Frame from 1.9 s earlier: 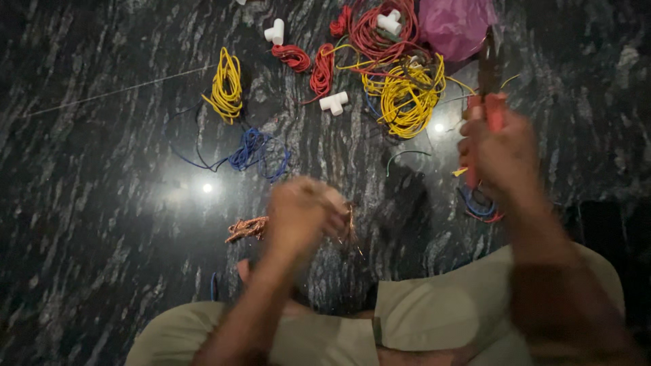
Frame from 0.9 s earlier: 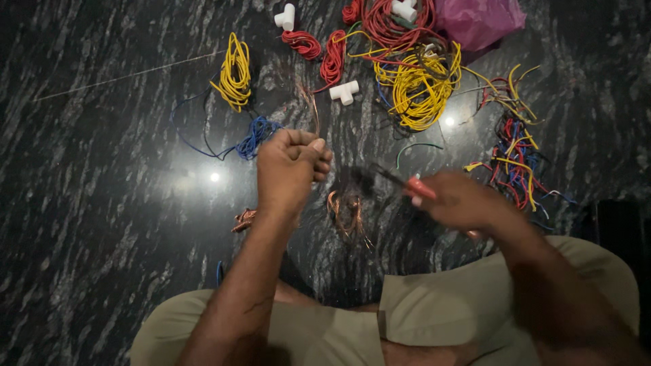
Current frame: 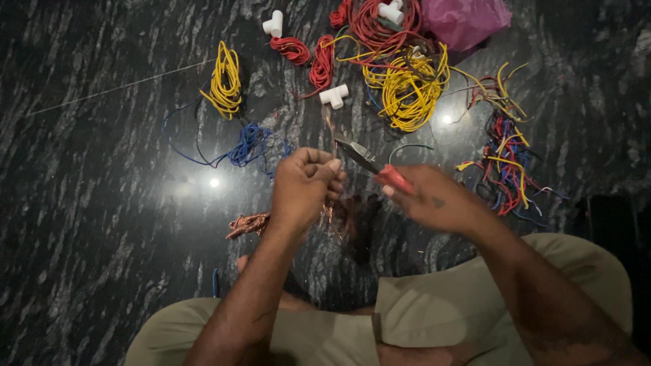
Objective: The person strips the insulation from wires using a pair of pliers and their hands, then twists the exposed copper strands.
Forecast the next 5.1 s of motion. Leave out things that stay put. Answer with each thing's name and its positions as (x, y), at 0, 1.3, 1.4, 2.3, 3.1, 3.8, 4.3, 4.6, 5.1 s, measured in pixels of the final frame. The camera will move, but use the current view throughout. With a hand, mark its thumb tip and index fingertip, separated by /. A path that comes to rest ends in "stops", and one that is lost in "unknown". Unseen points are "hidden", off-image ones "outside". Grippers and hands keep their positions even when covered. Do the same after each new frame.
red-handled pliers: (387, 175) (402, 195) (405, 190) (407, 183) (393, 183) (475, 115) (397, 202) (407, 205) (415, 202)
short wire with exposed copper strands: (333, 142) (306, 136) (320, 141) (342, 161) (341, 157) (292, 139) (278, 125) (286, 128) (337, 154)
left hand: (337, 162)/(335, 162) (312, 154)/(310, 156) (324, 160)/(322, 160) (344, 179)/(344, 178) (342, 169)/(343, 170) (304, 159)/(303, 162) (289, 142)/(287, 145) (297, 143)/(295, 147) (342, 175)/(339, 177)
right hand: (389, 198)/(379, 182) (405, 214)/(409, 210) (401, 208)/(395, 205) (406, 193)/(418, 208) (385, 198)/(391, 195) (461, 124)/(454, 126) (395, 221)/(389, 209) (407, 217)/(423, 227) (415, 217)/(412, 215)

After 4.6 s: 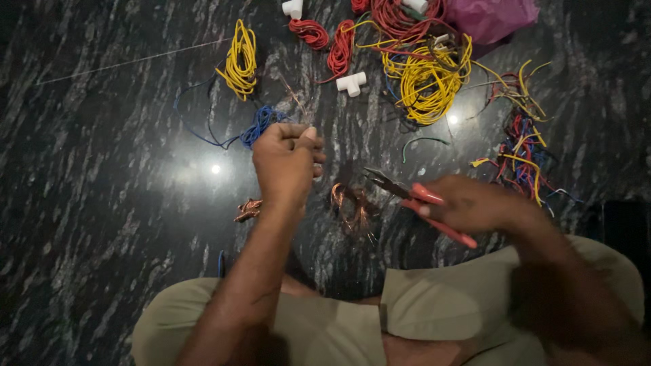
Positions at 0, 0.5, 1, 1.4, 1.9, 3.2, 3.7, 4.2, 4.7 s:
red-handled pliers: (418, 198) (426, 195) (434, 182) (454, 154) (410, 176) (424, 183) (430, 188) (418, 180) (412, 175)
short wire with exposed copper strands: (301, 112) (350, 142) (358, 165) (344, 142) (350, 136) (268, 102) (300, 108) (358, 141) (358, 139)
left hand: (311, 128)/(309, 132) (353, 164)/(350, 166) (359, 182)/(358, 188) (343, 165)/(338, 168) (349, 156)/(344, 157) (274, 119)/(274, 119) (304, 125)/(304, 125) (352, 157)/(350, 158) (354, 156)/(353, 160)
right hand: (418, 210)/(433, 221) (426, 211)/(422, 208) (430, 194)/(435, 204) (455, 165)/(461, 181) (413, 176)/(406, 197) (417, 203)/(424, 201) (428, 209)/(429, 211) (424, 198)/(416, 191) (405, 190)/(421, 192)

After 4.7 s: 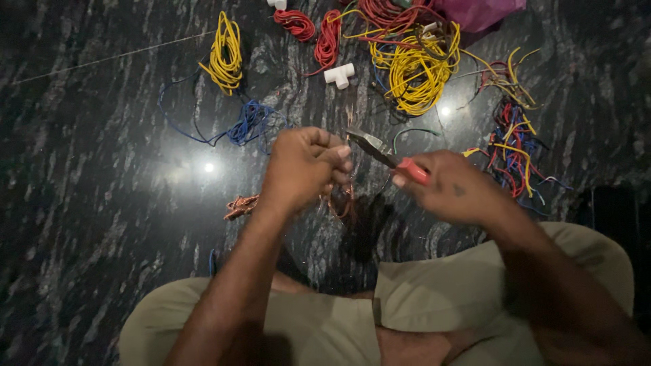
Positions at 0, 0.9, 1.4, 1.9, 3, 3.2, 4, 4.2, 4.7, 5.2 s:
red-handled pliers: (405, 168) (415, 186) (411, 192) (422, 197) (401, 170) (402, 170) (409, 147) (483, 100) (449, 148) (407, 186)
short wire with exposed copper strands: (349, 132) (265, 91) (281, 99) (288, 105) (343, 136) (347, 136) (351, 128) (355, 160) (260, 91) (277, 88)
left hand: (345, 149)/(344, 153) (269, 106)/(270, 107) (284, 112)/(285, 113) (287, 115)/(288, 117) (344, 146)/(342, 148) (345, 145)/(343, 145) (351, 142)/(349, 148) (356, 166)/(353, 172) (263, 98)/(265, 98) (279, 95)/(283, 95)
right hand: (398, 183)/(414, 185) (408, 207)/(418, 196) (418, 207)/(416, 203) (447, 215)/(447, 208) (408, 197)/(396, 182) (390, 185)/(403, 183) (399, 157)/(410, 151) (468, 108)/(470, 130) (434, 164)/(444, 166) (406, 200)/(414, 192)

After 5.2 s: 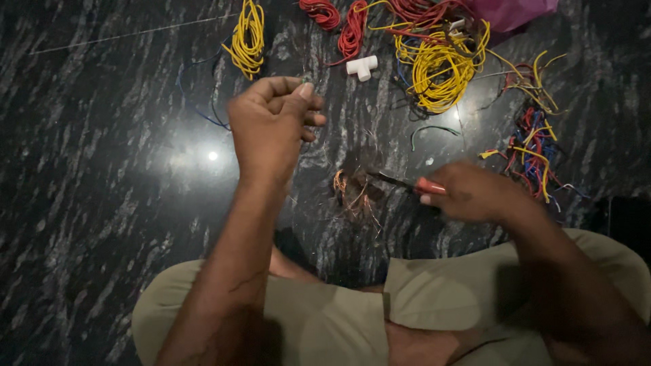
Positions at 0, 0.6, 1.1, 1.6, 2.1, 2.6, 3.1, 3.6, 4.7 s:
red-handled pliers: (423, 186) (447, 185) (420, 164) (420, 161) (420, 158) (527, 95) (425, 174) (405, 196) (486, 157)
short wire with exposed copper strands: (304, 77) (318, 85) (367, 133) (370, 133) (370, 132) (354, 148) (224, 53) (234, 55) (269, 55)
left hand: (305, 85)/(309, 85) (317, 94)/(319, 94) (366, 140)/(362, 141) (366, 139)/(363, 141) (370, 138)/(366, 142) (350, 151)/(350, 156) (224, 60)/(228, 60) (233, 61)/(238, 63) (275, 63)/(279, 67)
right hand: (422, 201)/(430, 193) (452, 201)/(443, 190) (425, 182)/(413, 175) (417, 181)/(409, 170) (408, 172)/(417, 177) (503, 96)/(506, 122) (415, 191)/(434, 198) (405, 212)/(418, 212) (469, 164)/(471, 174)

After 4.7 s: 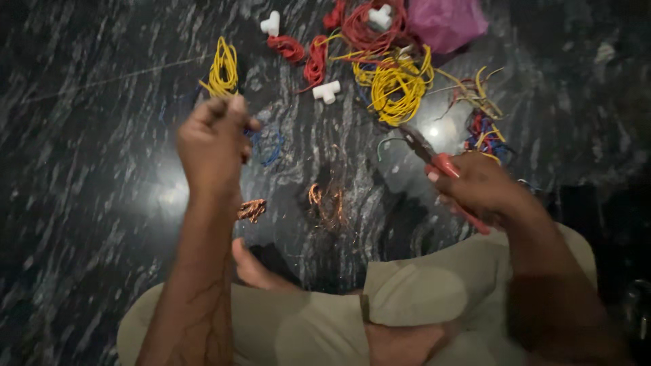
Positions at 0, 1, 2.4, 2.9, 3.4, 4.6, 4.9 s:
red-handled pliers: (441, 168) (545, 127) (486, 129) (473, 137) (458, 125) (400, 157) (387, 158)
short wire with exposed copper strands: (237, 95) (421, 115) hidden hidden hidden hidden hidden
short green wire piece: (390, 140) (358, 147) hidden hidden hidden hidden hidden
long blue wire: (267, 147) (267, 147) (267, 147) (267, 147) (267, 147) (248, 48) (226, 82)
left hand: (240, 101)/(245, 104) (392, 157)/(373, 134) (310, 119)/(308, 114) (266, 87)/(261, 77) (316, 114)/(320, 96) (186, 40)/(193, 37) (195, 37)/(204, 26)
right hand: (427, 175)/(431, 185) (543, 105)/(536, 110) (478, 117)/(466, 126) (466, 128)/(456, 136) (459, 114)/(444, 120) (394, 182)/(402, 145) (381, 187)/(396, 147)

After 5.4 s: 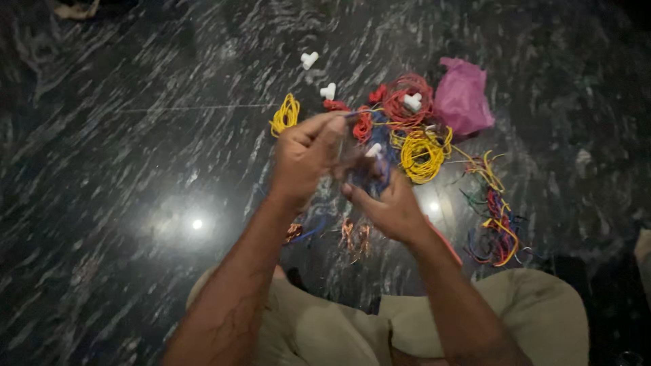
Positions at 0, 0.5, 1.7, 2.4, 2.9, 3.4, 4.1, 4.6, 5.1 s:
long blue wire: (376, 158) (286, 193) (374, 202) (364, 171) (361, 127) (371, 148) (408, 157) (427, 158) (409, 166)
left hand: (336, 126)/(350, 123) (138, 119)/(142, 109) (376, 196)/(371, 200) (316, 152)/(313, 152) (251, 119)/(269, 130) (296, 134)/(312, 117) (386, 189)/(387, 165) (302, 184)/(279, 198) (224, 113)/(237, 127)
right hand: (344, 188)/(348, 166) (508, 326)/(508, 326) (385, 214)/(389, 203) (470, 189)/(474, 185) (435, 186)/(432, 171) (445, 189)/(468, 169) (391, 204)/(382, 200) (477, 178)/(455, 177) (595, 191)/(568, 194)

